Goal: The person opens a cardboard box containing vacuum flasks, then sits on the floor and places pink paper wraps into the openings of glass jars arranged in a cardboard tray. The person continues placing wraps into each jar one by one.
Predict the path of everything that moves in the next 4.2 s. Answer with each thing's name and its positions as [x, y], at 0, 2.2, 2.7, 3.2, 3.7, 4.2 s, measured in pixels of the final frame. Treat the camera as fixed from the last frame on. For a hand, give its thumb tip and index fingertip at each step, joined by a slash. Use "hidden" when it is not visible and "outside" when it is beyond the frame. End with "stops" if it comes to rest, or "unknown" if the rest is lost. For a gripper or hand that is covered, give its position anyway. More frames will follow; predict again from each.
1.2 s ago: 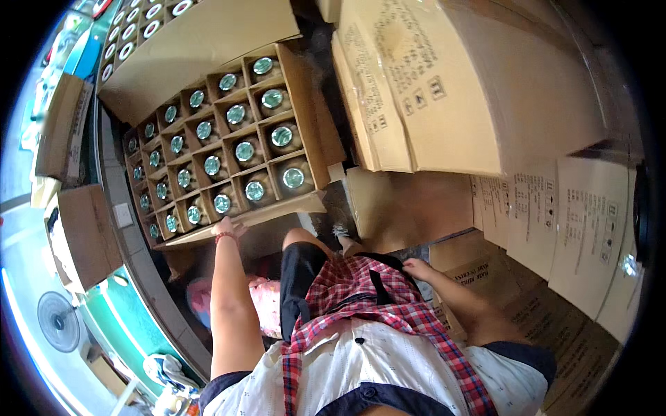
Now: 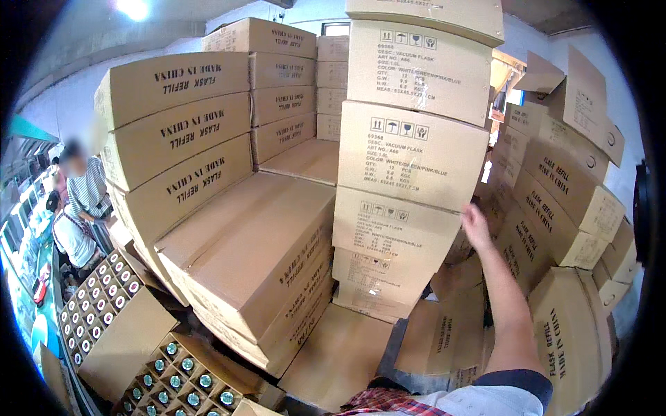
cardboard carton of bagged vacuum flasks: [425, 12] [496, 88] [441, 188] [393, 285] [403, 356] [371, 374]
left hand: outside outside/[391, 17] [308, 222]/[339, 216] [343, 363]/[361, 356] outside/[395, 414] [355, 402]/[353, 403]

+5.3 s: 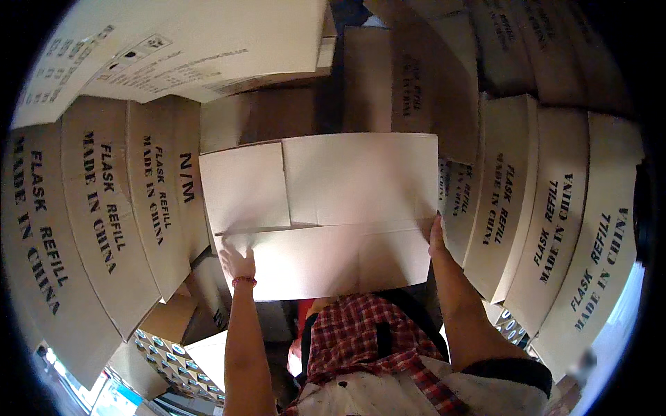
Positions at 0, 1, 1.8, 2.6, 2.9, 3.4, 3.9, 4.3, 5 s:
cardboard carton of bagged vacuum flasks: [323, 213] [285, 245] [290, 216] [287, 201] [259, 215] [243, 222] [228, 230] [270, 214] [289, 209]
left hand: [251, 246]/[226, 235] [280, 291]/[271, 286] [294, 336]/[291, 327] [273, 274]/[284, 271] [202, 279]/[205, 280] [189, 303]/[196, 289] [198, 316]/[206, 307] [220, 288]/[230, 290] [218, 290]/[212, 289]
right hand: [436, 216]/[447, 213] [317, 240]/[329, 231] [417, 221]/[445, 201] [404, 210]/[409, 199] [394, 178]/[420, 153] [297, 191]/[270, 159] [331, 128]/[325, 122] [320, 31]/[320, 22] [303, 62]/[323, 64]

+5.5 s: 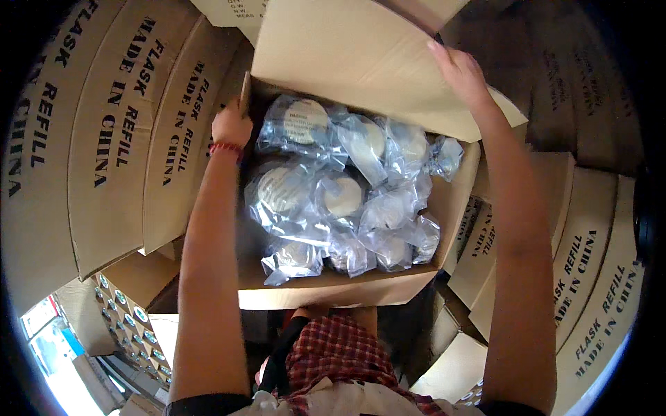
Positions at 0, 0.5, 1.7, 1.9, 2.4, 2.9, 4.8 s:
cardboard carton of bagged vacuum flasks: [349, 187] [340, 205] [338, 192] [331, 192] [351, 199] stops
left hand: [243, 120]/[235, 101] [222, 224]/[217, 191] [194, 245]/[203, 244] [197, 244]/[201, 243] [235, 260]/[241, 256] unknown
right hand: [430, 44]/[434, 50] [411, 54]/[417, 46] [420, 265]/[421, 261] [415, 265]/[420, 261] [475, 197]/[493, 187] unknown

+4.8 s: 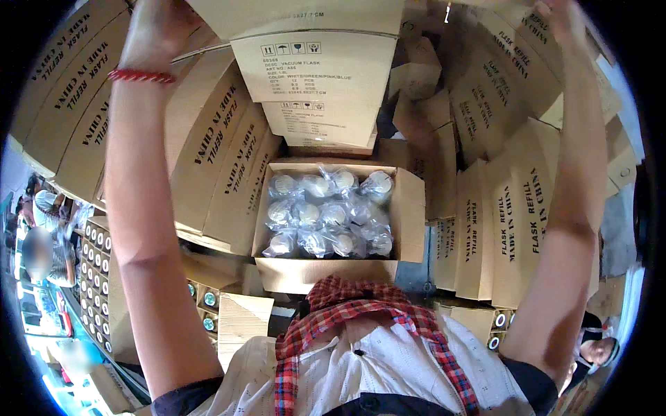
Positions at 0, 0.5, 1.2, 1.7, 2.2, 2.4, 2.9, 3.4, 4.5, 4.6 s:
cardboard carton of bagged vacuum flasks: [333, 12] [372, 9] [356, 193] [335, 197] [338, 191] [344, 187] [329, 205] [320, 202] [328, 211] [331, 201]
left hand: outside [212, 52]/[232, 46] [265, 250]/[289, 248] [309, 211]/[300, 183] [320, 205]/[312, 185] [317, 200]/[305, 185] [264, 259]/[263, 250] [258, 310]/[262, 299] [334, 283]/[326, 273] [326, 282]/[320, 273]

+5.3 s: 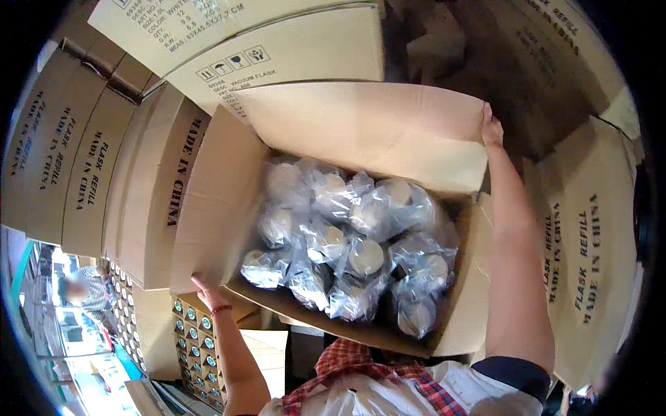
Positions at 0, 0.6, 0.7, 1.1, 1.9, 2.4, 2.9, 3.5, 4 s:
cardboard carton of bagged vacuum flasks: [349, 239] [374, 271] [366, 265] [340, 267] [313, 271] [304, 271] stops
left hand: [192, 278]/[201, 273] [269, 332]/[274, 339] [262, 327]/[266, 331] [251, 304]/[250, 298] [226, 306]/[221, 297] outside outside outside [262, 382]/[255, 377]
right hand: [483, 103]/[484, 117] [460, 177]/[465, 172] [441, 169]/[443, 160] [395, 189]/[386, 180] [374, 176]/[379, 156] [284, 332]/[272, 330] [340, 354]/[340, 346] [330, 378]/[335, 378] [348, 374]/[348, 370]

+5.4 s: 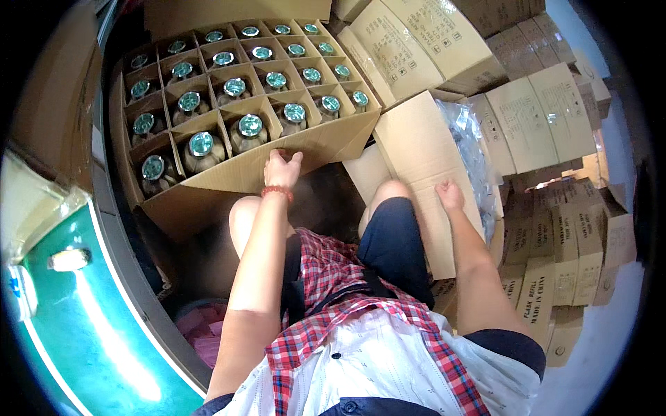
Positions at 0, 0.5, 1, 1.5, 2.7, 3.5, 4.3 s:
cardboard carton of bagged vacuum flasks: [447, 182] [454, 179] [452, 164] [458, 156] [439, 164] stops
left hand: [301, 153]/[282, 153] [316, 207]/[300, 201] [322, 276]/[308, 274] [314, 263]/[302, 261] [318, 326]/[312, 329] [212, 326]/[202, 336] [219, 303]/[217, 306]
right hand: [441, 189]/[447, 182] [453, 189]/[456, 182] [456, 207]/[464, 201] [453, 195]/[461, 192] [403, 249]/[404, 248] [356, 245]/[347, 243] [343, 250]/[339, 243]

